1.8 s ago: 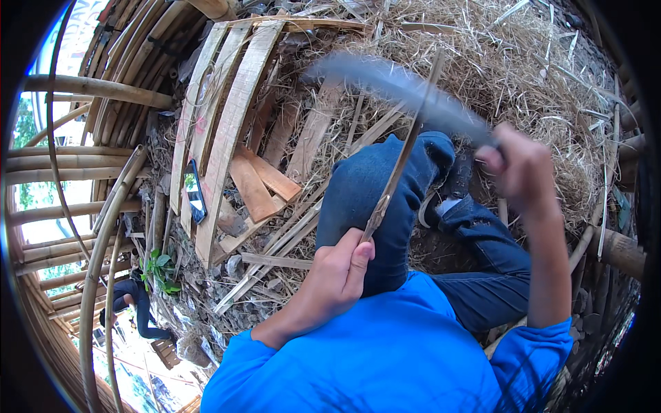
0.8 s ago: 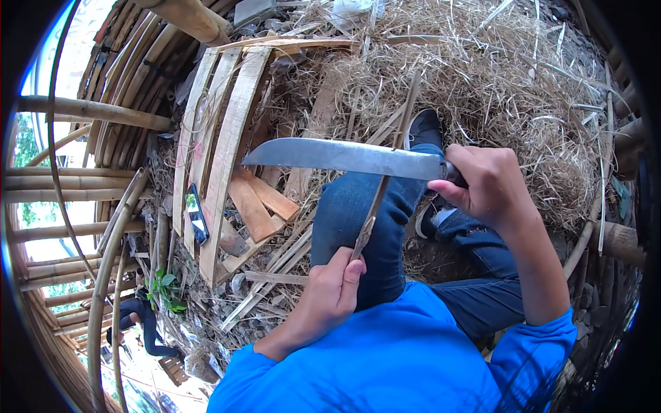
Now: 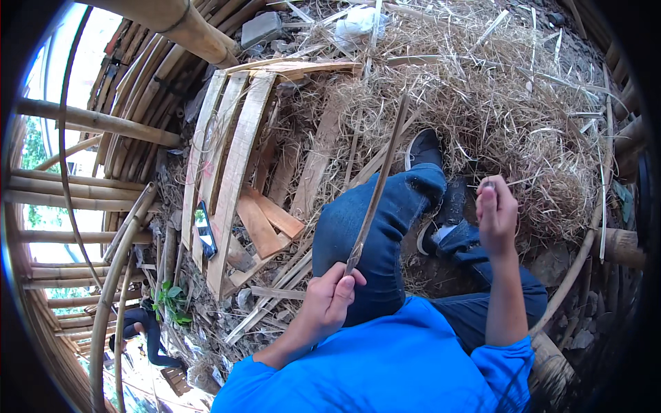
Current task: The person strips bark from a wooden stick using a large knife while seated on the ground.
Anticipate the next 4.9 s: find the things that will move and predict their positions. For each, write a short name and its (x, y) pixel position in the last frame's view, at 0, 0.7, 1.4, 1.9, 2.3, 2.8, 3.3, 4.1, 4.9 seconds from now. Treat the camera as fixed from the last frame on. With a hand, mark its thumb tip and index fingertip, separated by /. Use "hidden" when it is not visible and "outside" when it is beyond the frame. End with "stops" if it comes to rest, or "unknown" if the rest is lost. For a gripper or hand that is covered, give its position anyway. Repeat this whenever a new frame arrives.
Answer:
large knife with dark handle: (477, 155) (336, 228) (315, 241) (317, 241) (318, 238) (378, 115) (353, 172) (434, 100) (324, 228)
thin wooden stick: (371, 215) (384, 219) (355, 229) (359, 223) (362, 221) (357, 222) (361, 219) (374, 217) (366, 219)
left hand: (351, 273)/(358, 281) (371, 277)/(372, 257) (344, 282)/(346, 287) (343, 279)/(348, 289) (344, 277)/(350, 289) (341, 276)/(347, 290) (344, 274)/(347, 290) (348, 277)/(349, 283) (353, 271)/(341, 276)
right hand: (485, 180)/(480, 192) (400, 256)/(429, 239) (373, 260)/(411, 242) (375, 255)/(413, 235) (379, 248)/(418, 230) (439, 142)/(470, 147) (420, 222)/(450, 218) (467, 133)/(489, 147) (382, 259)/(421, 247)

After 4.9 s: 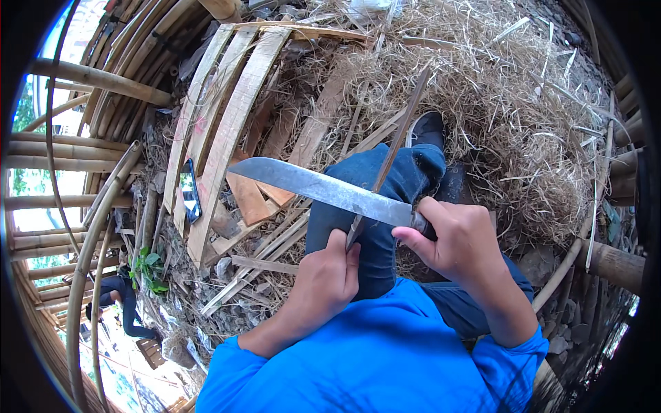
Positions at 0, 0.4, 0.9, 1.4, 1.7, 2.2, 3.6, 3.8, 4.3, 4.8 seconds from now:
large knife with dark handle: (333, 191) (336, 191) (353, 151) (489, 88) (391, 93) (340, 183) (431, 61) (465, 81) (413, 98) (339, 175)
left hand: (357, 243)/(343, 248) (360, 244)/(345, 250) (361, 243)/(346, 249) (358, 245)/(350, 248) (355, 244)/(347, 246) (357, 242)/(344, 246) (347, 239)/(342, 249) (350, 238)/(343, 249) (348, 237)/(344, 253) (343, 233)/(350, 252)
right hand: (394, 231)/(434, 223) (403, 217)/(443, 207) (416, 187)/(455, 179) (506, 126)/(516, 148) (448, 173)/(467, 182) (397, 226)/(438, 221) (454, 108)/(478, 128) (478, 111)/(490, 130) (440, 196)/(448, 200) (398, 228)/(427, 217)

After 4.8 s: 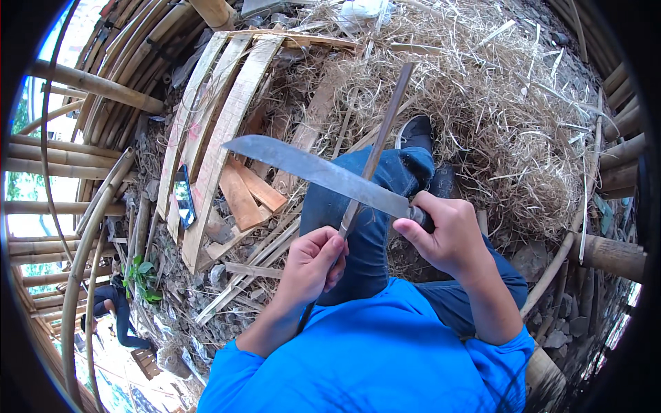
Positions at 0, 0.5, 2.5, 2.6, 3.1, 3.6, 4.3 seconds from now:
large knife with dark handle: (330, 176) (314, 202) (322, 192) (320, 194) (376, 100) (462, 108) (332, 204)
left hand: (336, 231)/(343, 250) (340, 238)/(345, 254) (330, 225)/(328, 265) stops
right hand: (390, 224)/(418, 214) (372, 233)/(419, 217) (380, 213)/(427, 197) (379, 213)/(425, 196) (423, 143)/(462, 149) (470, 141)/(483, 165) (386, 226)/(433, 212)

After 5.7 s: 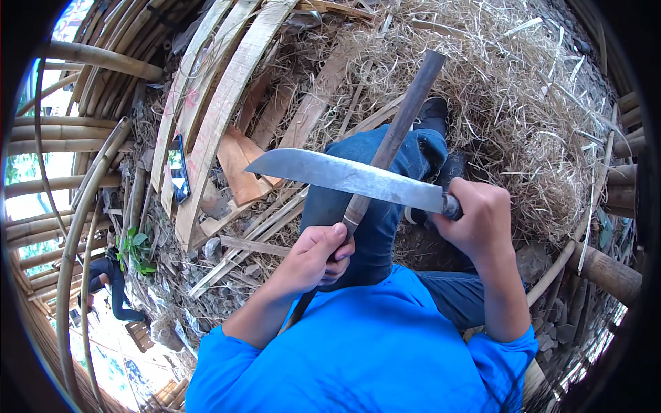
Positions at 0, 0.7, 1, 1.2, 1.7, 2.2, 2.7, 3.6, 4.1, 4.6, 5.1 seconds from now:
large knife with dark handle: (356, 179) (388, 122) (484, 85) (482, 139) (347, 187) (357, 182) (342, 176) (455, 102) (341, 158) (343, 160) (345, 146)
thin wooden stick: (379, 166) (373, 166) (380, 174) (367, 168) (359, 170) (362, 185) (360, 172) (378, 163) (375, 169) (373, 166) (369, 167)
left hand: (337, 217)/(334, 256) (337, 216)/(335, 254) (342, 221)/(337, 258) (330, 215)/(326, 254) (345, 227)/(333, 252) (354, 234)/(343, 245) (344, 225)/(337, 235) (351, 228)/(343, 232) stops
right hand: (426, 205)/(453, 201) (461, 135)/(473, 150) (502, 128)/(506, 137) (476, 158)/(482, 174) (416, 219)/(428, 219) (428, 206)/(444, 201) (424, 210)/(435, 203) (479, 161)/(485, 172) (423, 205)/(433, 205) (423, 186)/(435, 178) (437, 168)/(446, 168)

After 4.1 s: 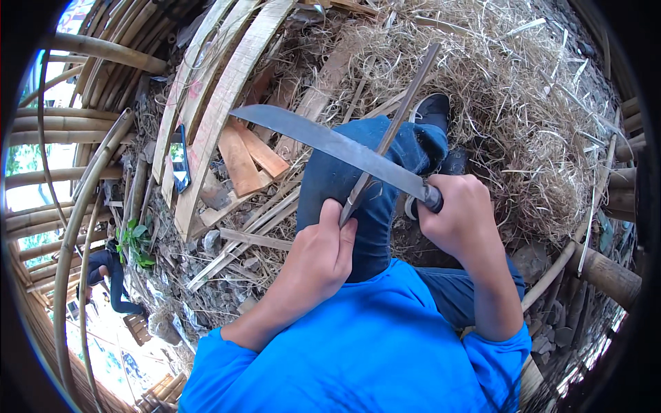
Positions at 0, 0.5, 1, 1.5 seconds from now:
large knife with dark handle: (343, 148) (345, 150) (348, 136) (466, 52)
right hand: (424, 197)/(434, 197) (425, 179)/(437, 170) (439, 160)/(448, 161) (494, 120)/(499, 127)

